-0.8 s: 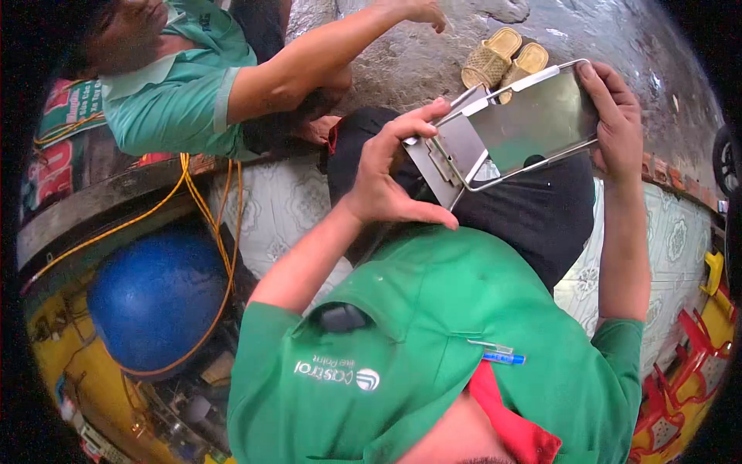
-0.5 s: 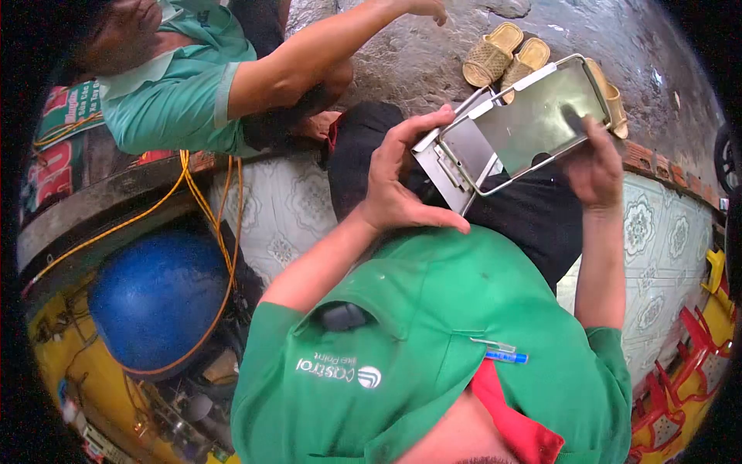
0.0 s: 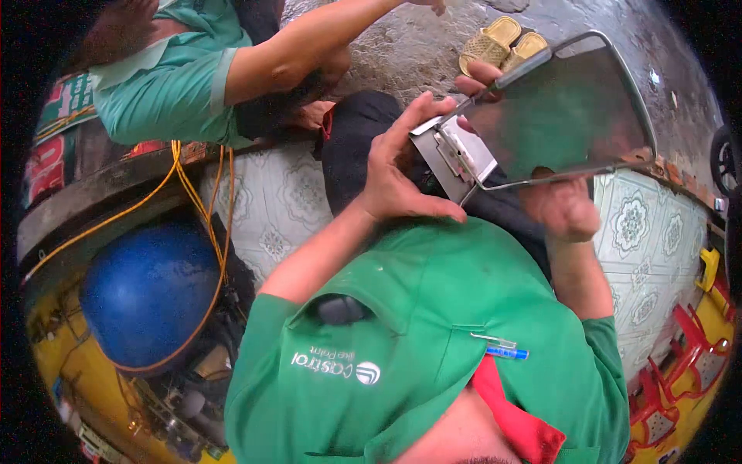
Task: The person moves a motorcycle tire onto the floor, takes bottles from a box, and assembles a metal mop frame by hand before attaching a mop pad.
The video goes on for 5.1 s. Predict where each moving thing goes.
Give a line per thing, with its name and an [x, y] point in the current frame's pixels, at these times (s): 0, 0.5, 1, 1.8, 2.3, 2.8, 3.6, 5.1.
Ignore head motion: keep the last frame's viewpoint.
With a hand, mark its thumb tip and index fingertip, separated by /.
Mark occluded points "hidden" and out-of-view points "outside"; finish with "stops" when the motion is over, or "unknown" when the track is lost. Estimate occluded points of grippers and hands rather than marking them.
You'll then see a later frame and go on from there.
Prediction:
folding metal mop frame: [527, 125] [492, 145] [385, 197] [421, 162] [416, 161] [412, 154] [415, 164] [389, 166]
left hand: [460, 223]/[429, 93] [468, 209]/[426, 98] [372, 188]/[402, 136] [382, 250]/[388, 129] [368, 207]/[358, 130] [350, 188]/[345, 131] [341, 168]/[295, 83] [316, 188]/[283, 109]
right hand: [568, 188]/[520, 89] [472, 199]/[479, 51] [399, 249]/[351, 131] [488, 164]/[468, 91] [490, 177]/[482, 109] [487, 175]/[482, 113] [491, 158]/[494, 109] unknown

